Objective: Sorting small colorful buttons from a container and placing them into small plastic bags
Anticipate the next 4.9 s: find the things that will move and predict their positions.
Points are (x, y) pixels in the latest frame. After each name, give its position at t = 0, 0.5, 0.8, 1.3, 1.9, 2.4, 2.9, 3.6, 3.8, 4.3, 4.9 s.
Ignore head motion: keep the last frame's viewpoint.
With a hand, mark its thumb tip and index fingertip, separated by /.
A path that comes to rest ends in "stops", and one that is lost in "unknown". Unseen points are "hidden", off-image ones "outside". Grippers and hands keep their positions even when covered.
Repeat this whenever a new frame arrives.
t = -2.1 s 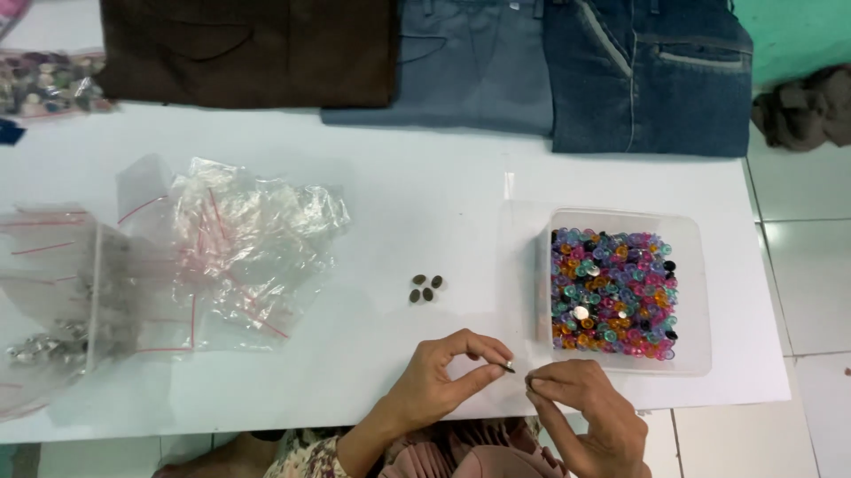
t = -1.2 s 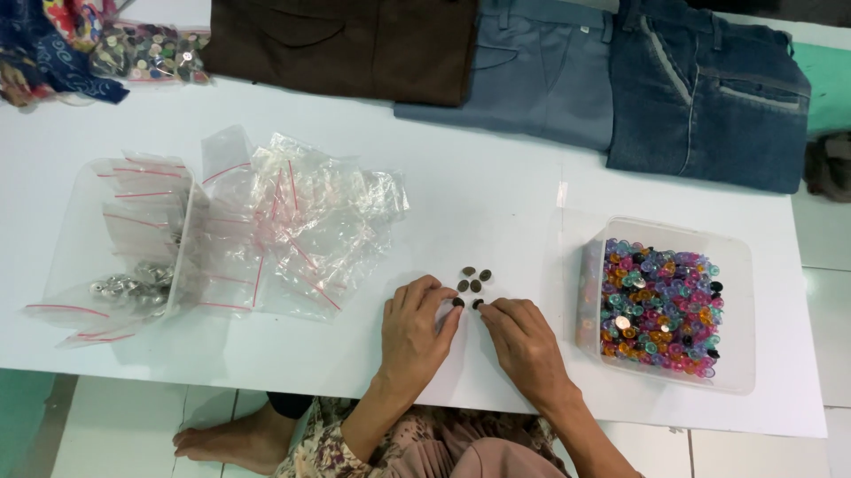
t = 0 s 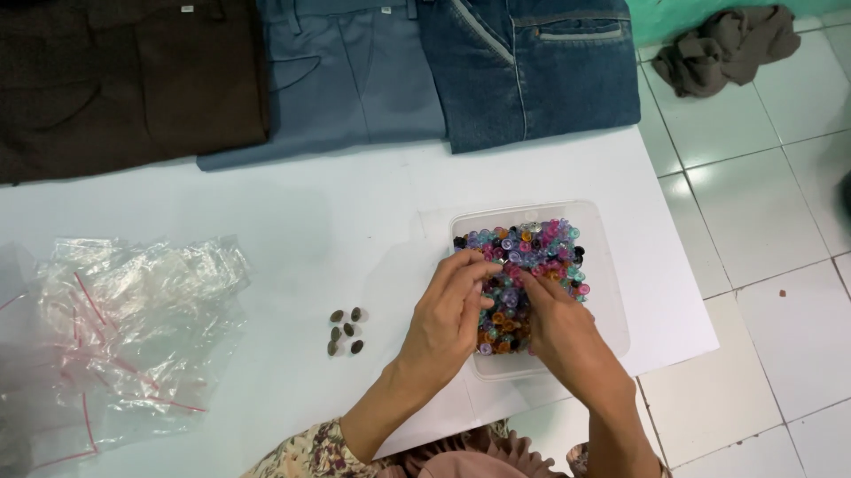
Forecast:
bronze metal button: hidden hidden hidden hidden (502, 299) (495, 290) (408, 356) (372, 367) (363, 369) (342, 376) (342, 376)
left hand: (475, 286)/(498, 266) (475, 286)/(499, 269) (476, 288)/(499, 271) (481, 292)/(501, 277) (498, 310)/(501, 295) (492, 297)/(491, 291) (403, 353)/(397, 364) (329, 380)/(322, 365) (368, 357)/(367, 341) (520, 310)/(527, 300) (513, 310)/(521, 296)
right hand: (544, 315)/(521, 269) (552, 344)/(505, 302) (611, 321)/(572, 285) (498, 336)/(507, 325) (514, 305)/(507, 296) (498, 311)/(494, 308) (484, 337)/(484, 331) (363, 388)/(358, 375) (414, 409)/(409, 396) (547, 292)/(541, 249) (565, 337)/(536, 302)

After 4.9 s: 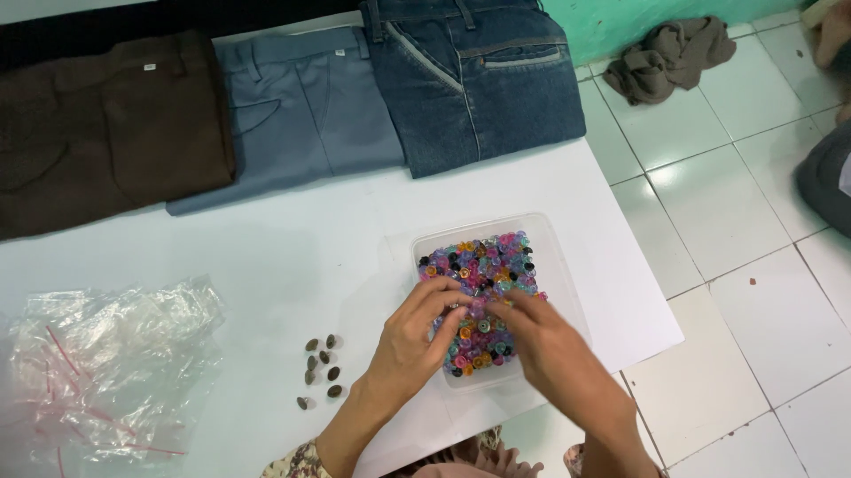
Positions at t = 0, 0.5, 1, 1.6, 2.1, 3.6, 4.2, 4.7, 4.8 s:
left hand: (461, 312)/(468, 298) (460, 310)/(469, 299) (456, 312)/(465, 301) (455, 312)/(464, 301) (453, 312)/(463, 300) (465, 317)/(474, 304) (466, 331)/(472, 324) (460, 331)/(461, 322) (458, 331)/(460, 323)
right hand: (516, 333)/(486, 303) (516, 309)/(483, 281) (577, 308)/(532, 276) (520, 315)/(480, 277) (537, 281)/(516, 270) (517, 314)/(516, 315) (509, 313)/(503, 310) (546, 274)/(543, 275) (545, 277)/(542, 278)

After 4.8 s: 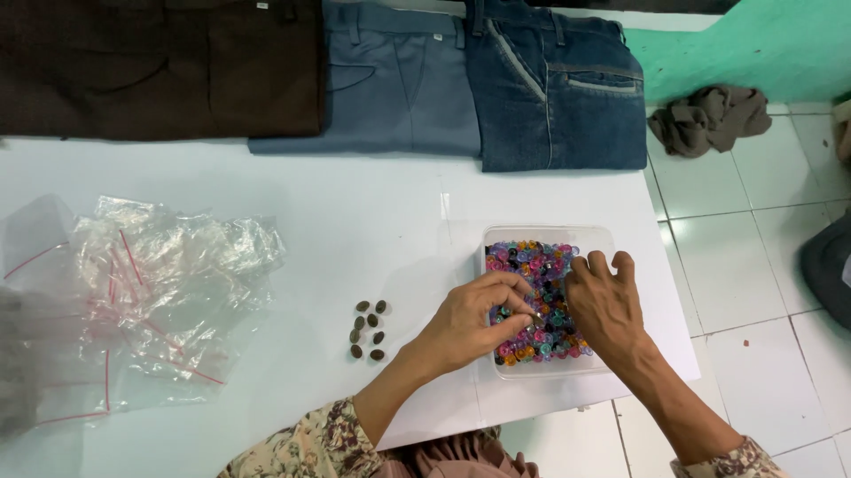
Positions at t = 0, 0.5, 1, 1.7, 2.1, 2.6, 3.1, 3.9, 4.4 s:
bronze metal button: (537, 316) (539, 316) (370, 381) hidden hidden hidden (356, 359) stops
bronze metal button: hidden hidden (408, 384) hidden hidden hidden (372, 367) stops
small clear zip bag: hidden hidden hidden hidden (161, 365) (153, 386) (278, 326) (307, 301) (308, 312)
left hand: (525, 321)/(527, 314) (529, 327)/(530, 321) (356, 397)/(355, 397) (292, 402)/(295, 389) (197, 440)/(202, 426) (160, 456)/(164, 441) (272, 327)/(264, 322) (334, 314)/(322, 271) (333, 334)/(335, 282)
right hand: (589, 292)/(584, 293) (579, 276)/(586, 295) (406, 401)/(403, 392) (318, 380)/(311, 374) (135, 377)/(165, 325) (158, 374)/(166, 369) (301, 331)/(300, 309) (333, 315)/(336, 313) (345, 324)/(336, 311)

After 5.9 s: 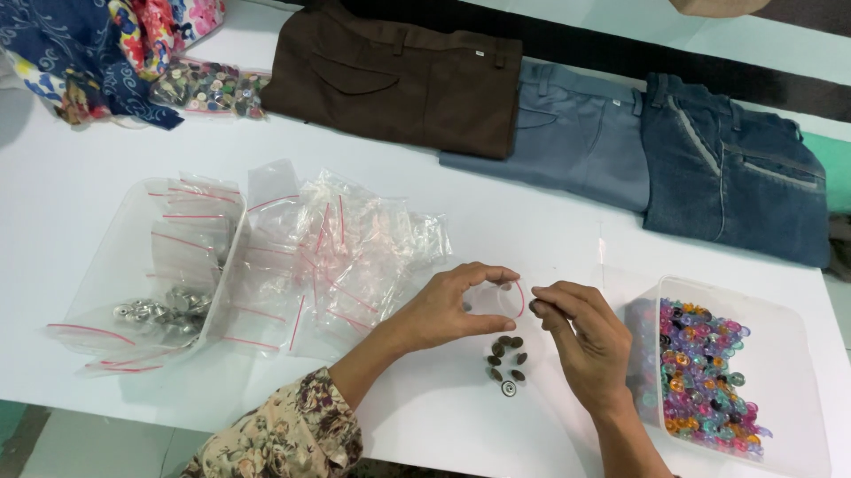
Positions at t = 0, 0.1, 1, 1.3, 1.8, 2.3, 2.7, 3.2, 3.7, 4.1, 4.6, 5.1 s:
bronze metal button: (517, 376) (517, 376) (517, 376) (517, 376) (517, 376) (517, 376) (517, 376) (517, 376) (517, 376) (517, 376) (524, 359) (531, 340)
left hand: (513, 328)/(519, 282) (513, 328)/(519, 282) (504, 309)/(508, 266) (510, 322)/(517, 277) (512, 327)/(520, 281) (507, 311)/(509, 267) (506, 312)/(510, 267) (511, 320)/(516, 275) (514, 330)/(522, 285) (510, 320)/(516, 275) (501, 307)/(507, 263) (506, 319)/(512, 274)
right hand: (541, 306)/(539, 292) (537, 311)/(539, 296) (519, 324)/(509, 311) (536, 310)/(531, 295) (535, 313)/(531, 293) (524, 333)/(513, 321) (506, 352)/(485, 346) (545, 320)/(537, 308) (536, 320)/(529, 302) (548, 324)/(533, 317) (505, 376)/(493, 379) (530, 341)/(516, 330)

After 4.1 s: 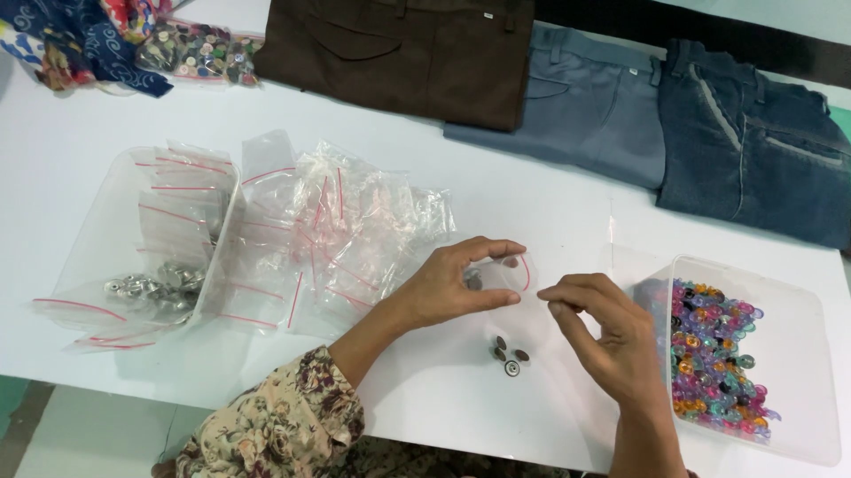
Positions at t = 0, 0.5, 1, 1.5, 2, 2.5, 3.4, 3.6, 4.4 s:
bronze metal button: (521, 355) (529, 337) (538, 319) (546, 300) hidden hidden hidden hidden hidden
bronze metal button: (512, 368) (512, 368) (512, 368) (512, 368) (512, 368) (524, 347) (544, 311) (545, 305) hidden
small clear zip bag: (497, 274) (489, 265) (493, 272) (501, 286) (492, 263) (489, 253) (506, 294) (507, 294) (494, 287)
left hand: (516, 300)/(523, 253) (508, 287)/(514, 242) (512, 299)/(520, 253) (519, 314)/(530, 267) (507, 284)/(514, 241) (498, 268)/(508, 231) (522, 317)/(537, 275) (521, 319)/(538, 276) (481, 245)/(528, 258)
right hand: (556, 305)/(541, 298) (509, 357)/(497, 360) (537, 322)/(523, 311) (546, 308)/(546, 289) (531, 323)/(524, 308) (484, 372)/(480, 378) (546, 311)/(544, 300) (547, 309)/(545, 296) (491, 313)/(497, 300)

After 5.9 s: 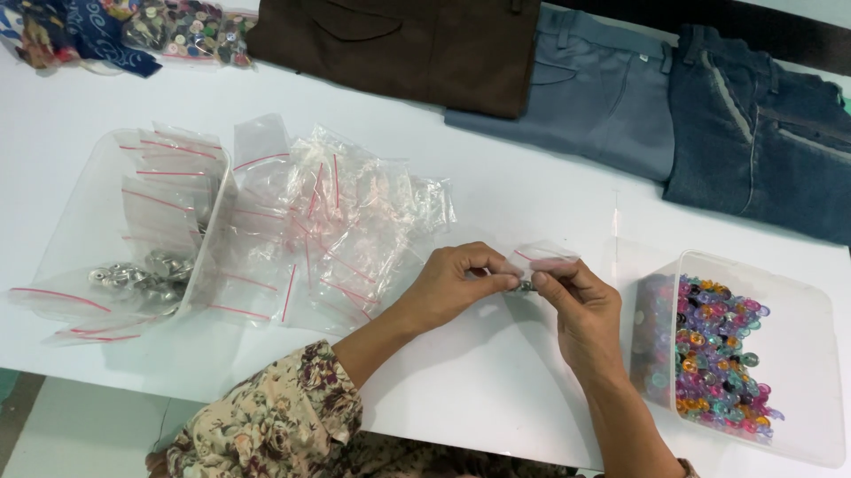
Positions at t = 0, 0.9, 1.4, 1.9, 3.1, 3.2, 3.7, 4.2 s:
small clear zip bag: (535, 268) (521, 295) hidden hidden (142, 268) (142, 268) (142, 268) hidden
left hand: (516, 283)/(517, 277) (520, 276)/(520, 275) (460, 261)/(476, 255) (62, 290)/(75, 297) outside outside (590, 342)/(608, 332) (663, 354)/(666, 364)

